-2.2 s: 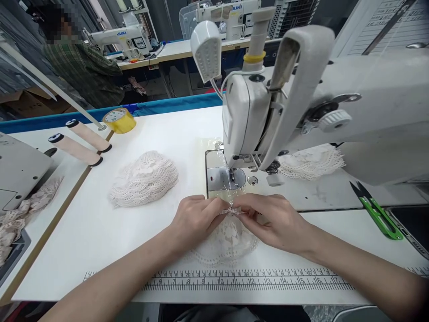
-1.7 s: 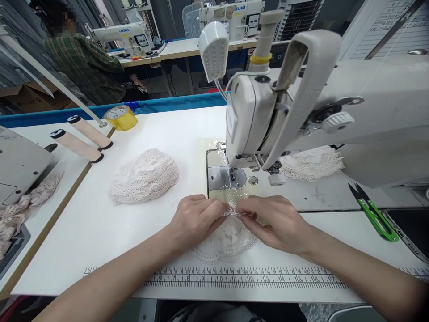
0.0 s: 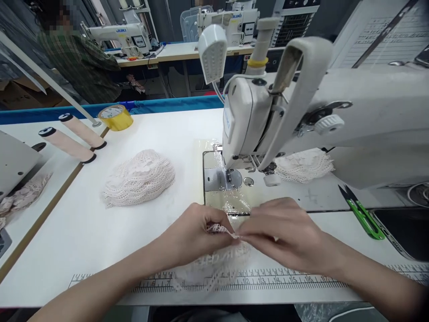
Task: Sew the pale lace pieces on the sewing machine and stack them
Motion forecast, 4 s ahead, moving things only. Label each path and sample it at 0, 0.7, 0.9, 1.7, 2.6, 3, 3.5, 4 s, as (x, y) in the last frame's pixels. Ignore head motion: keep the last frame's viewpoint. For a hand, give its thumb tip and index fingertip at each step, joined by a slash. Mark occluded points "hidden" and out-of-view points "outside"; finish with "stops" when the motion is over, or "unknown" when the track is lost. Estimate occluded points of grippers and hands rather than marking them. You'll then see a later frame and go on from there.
pale lace piece: (218, 255) (239, 216) (237, 213) (239, 206) (233, 195) (233, 192) (233, 186) (233, 194)
left hand: (233, 230)/(234, 236) (236, 217)/(239, 200) (236, 210)/(237, 195) (235, 207)/(236, 190) (230, 204)/(231, 196) (220, 209)/(220, 215) (234, 192)/(216, 202) (228, 213)/(239, 204)
right hand: (242, 226)/(239, 234) (242, 186)/(241, 188) (242, 191)/(237, 187) (247, 187)/(238, 182) (246, 201)/(244, 201) (250, 201)/(255, 211) (250, 185)/(243, 188) (251, 202)/(241, 208)

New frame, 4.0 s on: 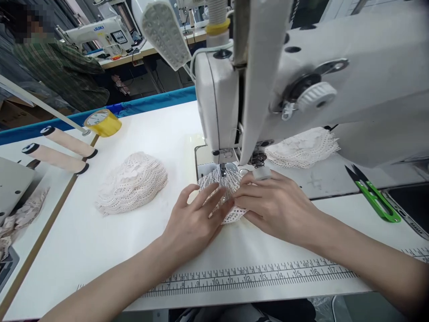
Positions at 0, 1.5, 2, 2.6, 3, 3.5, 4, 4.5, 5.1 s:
pale lace piece: (227, 191) (227, 184) (224, 182) (219, 175) (215, 169) (211, 163) (211, 161) (210, 162) (231, 200)
left hand: (223, 211)/(233, 201) (223, 196)/(228, 192) (226, 206)/(230, 190) (223, 202)/(227, 188) (223, 200)/(225, 184) (222, 194)/(226, 180) (222, 195)/(226, 177) (222, 193)/(225, 174) (218, 191)/(227, 182)
right hand: (246, 198)/(236, 205) (237, 186)/(231, 188) (237, 185)/(232, 188) (234, 187)/(231, 185) (235, 186)/(230, 182) (235, 181)/(233, 182) (234, 181)/(235, 182) (236, 181)/(232, 182) (246, 185)/(230, 187)

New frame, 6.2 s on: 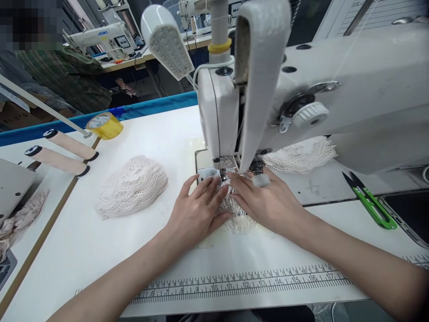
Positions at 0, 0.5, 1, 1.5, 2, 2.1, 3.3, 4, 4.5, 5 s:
pale lace piece: (233, 204) (231, 197) (231, 197) (231, 194) (229, 192) (227, 190) (220, 176) (208, 161) (226, 238) (215, 225)
left hand: (231, 210)/(229, 186) (220, 211)/(225, 209) (220, 209)/(227, 196) (219, 202)/(226, 190) (218, 203)/(231, 192) (218, 202)/(230, 191) (224, 204)/(224, 187) (222, 197)/(220, 174) (217, 219)/(235, 207) (202, 206)/(205, 205)
right hand: (238, 189)/(234, 187) (228, 222)/(231, 203) (245, 199)/(234, 205) (246, 192)/(231, 199) (246, 190)/(229, 193) (243, 189)/(229, 191) (234, 191)/(229, 190) (236, 186)/(237, 187) (239, 186)/(234, 182) (232, 215)/(234, 217)

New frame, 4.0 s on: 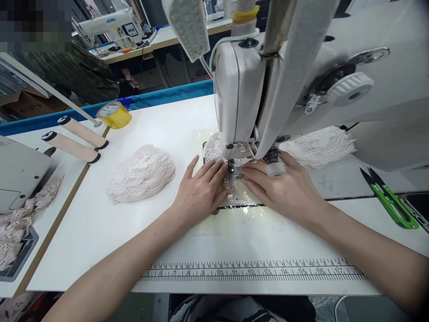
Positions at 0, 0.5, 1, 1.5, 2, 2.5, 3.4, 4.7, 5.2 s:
pale lace piece: (217, 152) (234, 227) (223, 214) (222, 208) (222, 208) (223, 207) (225, 207) stops
left hand: (230, 188)/(230, 165) (226, 208)/(245, 198) (210, 195)/(214, 194) (236, 200)/(221, 207) (224, 198)/(216, 210) (218, 197)/(223, 195) (219, 198)/(227, 197) (219, 198)/(228, 196) (224, 200)/(228, 201)
right hand: (246, 177)/(247, 179) (249, 177)/(243, 174) (241, 206)/(242, 208) (240, 197)/(236, 184) (236, 197)/(235, 195) (237, 193)/(240, 195) (241, 193)/(240, 198) (242, 195)/(240, 199) (239, 200)/(238, 199)

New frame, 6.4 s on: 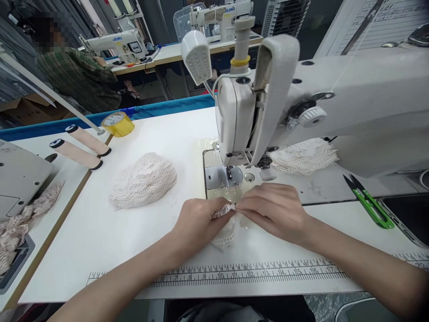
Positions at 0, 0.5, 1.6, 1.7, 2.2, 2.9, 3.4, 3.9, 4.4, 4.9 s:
pale lace piece: (226, 222) (222, 198) (222, 185) (223, 185) (221, 185) (226, 181) (230, 177) (221, 181) (218, 177) (217, 175)
left hand: (231, 207)/(227, 211) (234, 210)/(238, 197) (234, 200)/(235, 186) (234, 200)/(235, 185) (235, 199)/(234, 182) (209, 180)/(222, 182) (229, 181)/(228, 192) (226, 202)/(235, 193) (226, 190)/(233, 182) (231, 202)/(235, 191)
right hand: (242, 204)/(238, 210) (235, 183)/(238, 190) (248, 185)/(237, 180) (249, 185)/(237, 180) (250, 182)/(239, 176) (240, 184)/(236, 189) (241, 178)/(236, 179) (247, 189)/(239, 195) (248, 181)/(238, 184) (245, 189)/(237, 187)

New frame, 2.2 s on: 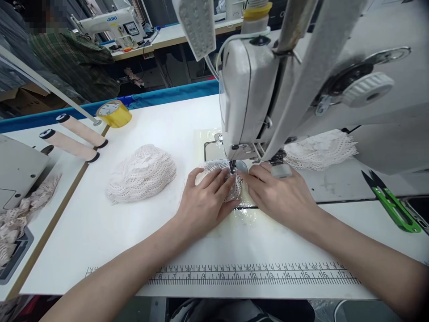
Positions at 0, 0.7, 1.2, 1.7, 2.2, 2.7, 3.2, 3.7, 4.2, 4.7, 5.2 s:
pale lace piece: (223, 181) (228, 177) (234, 173) (223, 177) (220, 172) (218, 170) (217, 168) (216, 162) (218, 160) (239, 185) (239, 185)
left hand: (239, 197)/(237, 178) (210, 176)/(225, 178) (232, 177)/(230, 189) (228, 199)/(238, 190) (228, 186)/(236, 178) (234, 200)/(238, 188) (234, 194)/(238, 183) (234, 191)/(236, 178) (220, 185)/(224, 173) (219, 185)/(233, 180) (223, 192)/(236, 183)
right hand: (255, 178)/(243, 171) (245, 181)/(240, 186) (246, 174)/(240, 174) (252, 186)/(243, 193) (253, 177)/(241, 180) (249, 186)/(240, 183) (254, 182)/(240, 176) (253, 180)/(240, 169) (249, 192)/(229, 187) (246, 192)/(237, 190) (250, 179)/(243, 174)

